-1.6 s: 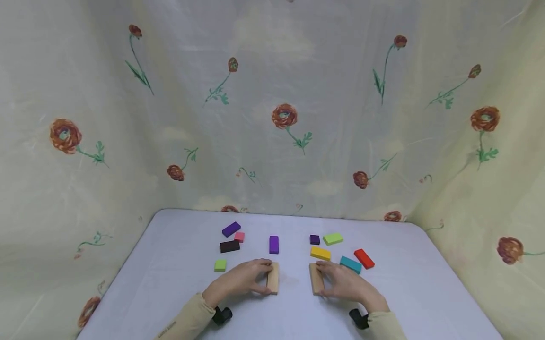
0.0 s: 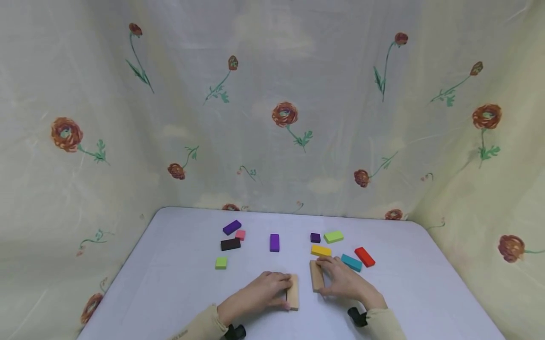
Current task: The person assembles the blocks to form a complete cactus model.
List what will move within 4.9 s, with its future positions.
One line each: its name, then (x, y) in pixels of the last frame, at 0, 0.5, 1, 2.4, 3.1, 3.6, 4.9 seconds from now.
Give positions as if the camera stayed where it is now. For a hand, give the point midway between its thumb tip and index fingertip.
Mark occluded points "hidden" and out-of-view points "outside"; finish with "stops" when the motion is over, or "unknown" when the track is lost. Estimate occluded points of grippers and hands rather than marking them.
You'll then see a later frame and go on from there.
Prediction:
long plain wooden block: (293, 292) (299, 310) stops
long plain wooden block: (317, 276) (316, 276) (316, 276) (304, 266) (298, 265) (296, 267) (297, 272)
left hand: (296, 288) (302, 307) (302, 310) stops
right hand: (318, 270) (318, 270) (317, 270) (306, 260) (299, 259) (298, 260) (297, 264)

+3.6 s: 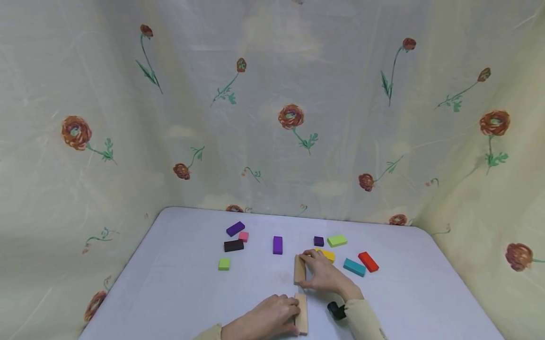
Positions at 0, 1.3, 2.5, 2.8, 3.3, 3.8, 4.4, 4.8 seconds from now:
long plain wooden block: (300, 270) (300, 276) (299, 281) stops
right hand: (301, 263) (300, 267) (301, 271) (301, 272) (301, 271) (305, 262) (315, 254) (318, 250)

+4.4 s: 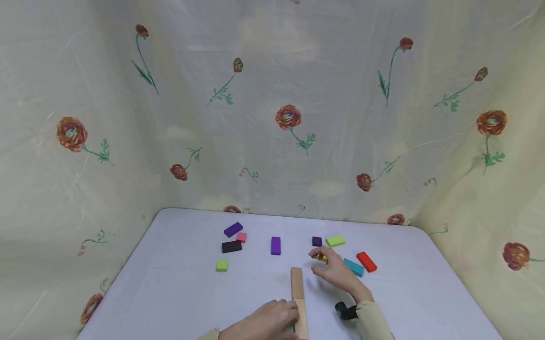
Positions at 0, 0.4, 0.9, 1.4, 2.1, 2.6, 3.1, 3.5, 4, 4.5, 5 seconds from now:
small dark purple cube: (317, 242) (317, 242) (317, 242) (317, 242) (316, 241) (316, 241) (311, 241) (304, 243) (300, 248) (298, 255) (296, 260)
right hand: (313, 255) (317, 250) (326, 237) (324, 232) (321, 235) (320, 235) (315, 235) (308, 237) (305, 242) (302, 249) (301, 253)

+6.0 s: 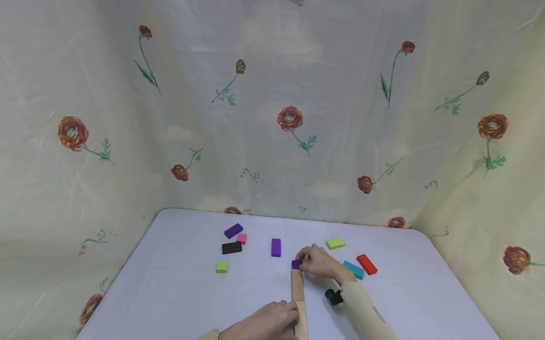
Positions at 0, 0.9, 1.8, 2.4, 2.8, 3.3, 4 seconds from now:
teal rectangular block: (355, 269) (355, 269) (355, 269) (353, 269) (353, 269) (350, 270) (336, 272)
right hand: (302, 258) (312, 252) (352, 254) (355, 259) (354, 263) (352, 265) (338, 267)

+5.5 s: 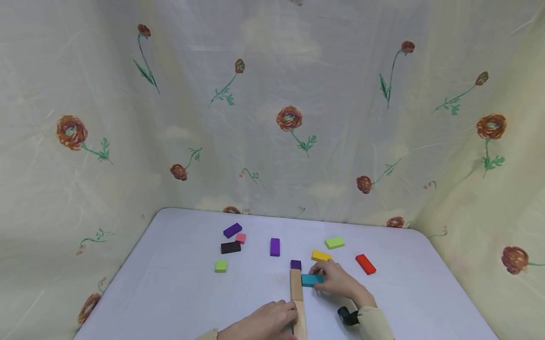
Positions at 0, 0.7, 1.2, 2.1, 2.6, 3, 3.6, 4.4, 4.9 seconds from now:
red rectangular block: (365, 264) (365, 264) (365, 264) (365, 264) (366, 265) (364, 267) (360, 268) (338, 271) (330, 269)
right hand: (314, 275) (315, 267) (339, 251) (369, 257) (365, 259) (361, 260) (360, 261) (339, 264) (331, 263)

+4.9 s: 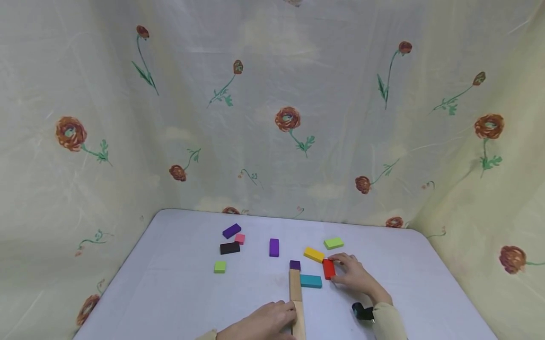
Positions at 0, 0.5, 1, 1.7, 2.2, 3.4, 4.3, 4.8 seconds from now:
right hand: (330, 263) (325, 259) (322, 257) (323, 259) (323, 260) (340, 239) stops

